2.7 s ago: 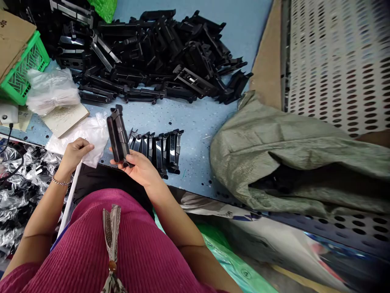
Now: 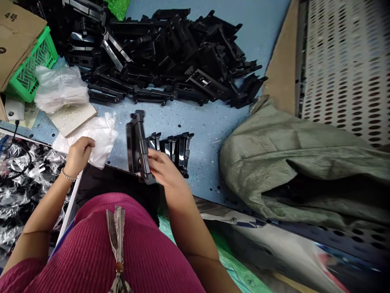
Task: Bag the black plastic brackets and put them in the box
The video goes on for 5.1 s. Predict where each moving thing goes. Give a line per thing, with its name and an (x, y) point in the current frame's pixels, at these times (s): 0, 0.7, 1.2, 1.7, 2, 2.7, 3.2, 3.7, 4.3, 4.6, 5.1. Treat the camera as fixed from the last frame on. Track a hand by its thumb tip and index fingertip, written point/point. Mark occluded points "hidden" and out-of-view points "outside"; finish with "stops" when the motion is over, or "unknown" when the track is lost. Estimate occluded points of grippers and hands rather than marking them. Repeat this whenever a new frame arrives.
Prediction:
black plastic brackets: (139, 147) (107, 155) (91, 155) hidden hidden hidden hidden hidden hidden hidden hidden
black plastic brackets: (154, 143) (154, 143) (154, 143) (152, 155) (152, 158) (123, 150) (91, 161) hidden hidden hidden hidden
black plastic brackets: (169, 150) (169, 150) (169, 150) (169, 150) (169, 150) (169, 150) (169, 150) (169, 150) (157, 158) (134, 139) (115, 154)
clear plastic bag: (97, 143) (101, 148) (90, 151) hidden hidden hidden hidden hidden hidden hidden hidden
clear plastic bag: hidden hidden hidden hidden (95, 138) (97, 140) (92, 157) hidden hidden hidden hidden
left hand: (92, 146)/(95, 145) (98, 169)/(110, 157) (98, 194)/(108, 180) (34, 172)/(26, 180) (99, 155)/(97, 153) (83, 144)/(92, 135) (96, 191)/(103, 179) unknown
right hand: (135, 158)/(131, 159) (110, 161)/(110, 167) (102, 177)/(96, 174) (156, 147)/(142, 147) (158, 146)/(143, 146) (120, 160)/(110, 164) (101, 180)/(96, 175) (155, 158)/(148, 155) (162, 147)/(149, 145) (134, 155)/(130, 160) (115, 160)/(114, 166)

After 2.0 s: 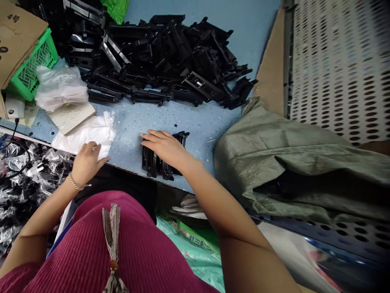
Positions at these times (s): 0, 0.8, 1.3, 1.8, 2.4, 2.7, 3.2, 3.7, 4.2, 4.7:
black plastic brackets: (149, 156) (122, 146) (88, 158) hidden hidden hidden hidden hidden hidden hidden
black plastic brackets: (167, 163) (167, 163) (167, 163) (167, 163) (154, 156) (133, 137) (114, 151) hidden hidden hidden
black plastic brackets: (180, 142) (180, 142) (180, 142) (180, 142) (180, 142) (180, 142) (180, 142) (180, 142) (152, 138) (122, 123)
clear plastic bag: (94, 137) (96, 138) (91, 154) hidden hidden hidden hidden hidden hidden hidden
left hand: (98, 153)/(96, 151) (82, 142)/(91, 133) (95, 187)/(101, 175) unknown
right hand: (156, 145)/(141, 145) (118, 157)/(108, 161) (99, 176)/(95, 172) (152, 155)/(146, 153) (160, 146)/(146, 144) (132, 152)/(128, 158) (114, 157)/(112, 164) (164, 154)/(145, 145) (152, 149)/(147, 148) (115, 138)/(113, 144)

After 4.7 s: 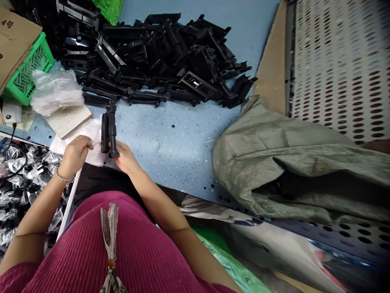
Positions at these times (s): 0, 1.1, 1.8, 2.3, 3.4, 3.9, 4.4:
clear plastic bag: (91, 141) (55, 167) hidden hidden hidden hidden hidden
black plastic brackets: hidden hidden (147, 82) hidden (201, 149) stops
black plastic brackets: hidden hidden hidden (213, 70) (212, 79) (173, 121) (153, 121)
left hand: (88, 146)/(92, 146) (57, 175)/(56, 174) unknown
right hand: (110, 142)/(109, 147) (109, 169)/(106, 166) (147, 95)/(144, 91) (149, 127)/(142, 138) (203, 92)/(195, 92) (166, 105)/(162, 112) (158, 123)/(152, 132)

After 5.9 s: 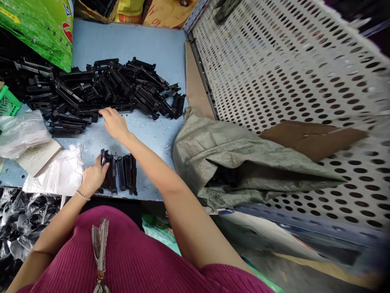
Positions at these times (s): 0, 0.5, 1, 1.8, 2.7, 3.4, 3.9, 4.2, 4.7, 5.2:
black plastic brackets: (131, 173) (131, 173) (131, 173) (131, 173) (131, 173) (131, 173) (146, 172) (154, 169) (153, 175) (153, 175)
black plastic brackets: (108, 171) (121, 178) stops
black plastic brackets: hidden (98, 125) (101, 143) (92, 154) hidden (112, 171) stops
black plastic brackets: hidden hidden hidden hidden (102, 156) (86, 161) (98, 165) (96, 166) (93, 163) (80, 174)
left hand: (105, 162)/(99, 156) (94, 142)/(87, 131) (90, 135)/(100, 132) (94, 144)/(88, 140) (107, 152)/(105, 140) (92, 157)/(87, 152) (100, 159)/(99, 156) (89, 155)/(99, 163) (80, 179)/(74, 175) (81, 166)/(49, 151)
right hand: (105, 117)/(98, 114) (109, 124)/(101, 122) (105, 141)/(102, 149) (99, 163)/(102, 167) (112, 146)/(115, 150) (117, 140)/(118, 144) (139, 167)/(140, 151) (143, 171)/(139, 158) (94, 181)/(95, 167) (93, 184)/(90, 169)

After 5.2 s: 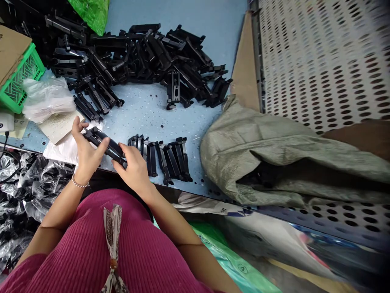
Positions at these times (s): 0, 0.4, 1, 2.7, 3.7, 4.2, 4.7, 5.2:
black plastic brackets: (151, 159) (151, 159) (151, 159) (151, 159) (151, 159) (151, 159) (147, 158) (113, 143)
black plastic brackets: (138, 147) (138, 147) (138, 147) (135, 157) (99, 165) (71, 176) hidden hidden
black plastic brackets: (105, 146) (107, 145) (110, 134) hidden hidden hidden hidden hidden
clear plastic bag: hidden hidden hidden hidden (88, 144) (72, 174) hidden hidden
left hand: (107, 138)/(77, 115) (116, 147)/(85, 119) (90, 149)/(88, 154) unknown
right hand: (116, 159)/(115, 143) (114, 161)/(115, 147) (116, 153)/(110, 148) (139, 153)/(128, 148) (104, 170)/(101, 178) (98, 185)/(90, 181) (149, 167)/(155, 165) (112, 153)/(106, 154)

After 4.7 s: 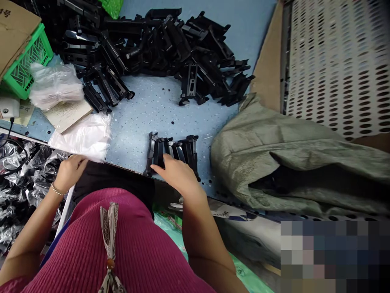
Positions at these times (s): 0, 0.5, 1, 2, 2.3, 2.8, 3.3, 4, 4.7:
black plastic brackets: (176, 151) (176, 151) (176, 151) (176, 151) (176, 151) (175, 157) (152, 135) (111, 151) hidden
black plastic brackets: (155, 154) (124, 133) (108, 155) (108, 149) (80, 167) hidden hidden hidden hidden
clear plastic bag: hidden (95, 137) (95, 134) (101, 143) (78, 164) hidden hidden hidden hidden
clear plastic bag: hidden hidden hidden hidden hidden (92, 140) (94, 137) (97, 136) (66, 166)
left hand: (86, 163)/(86, 164) (95, 141)/(94, 143) (85, 144)/(93, 128) (99, 165)/(111, 145) (84, 186)/(89, 175) (95, 157)/(92, 161) (98, 141)/(93, 144) (89, 153)/(101, 136) (77, 174)/(73, 175)
right hand: (156, 163)/(162, 162) (120, 145)/(113, 146) (112, 163)/(106, 167) (108, 156)/(105, 159) (118, 173)/(110, 165) (179, 167)/(182, 157) (143, 148)/(138, 147) (106, 156)/(104, 162) (120, 167)/(114, 161)

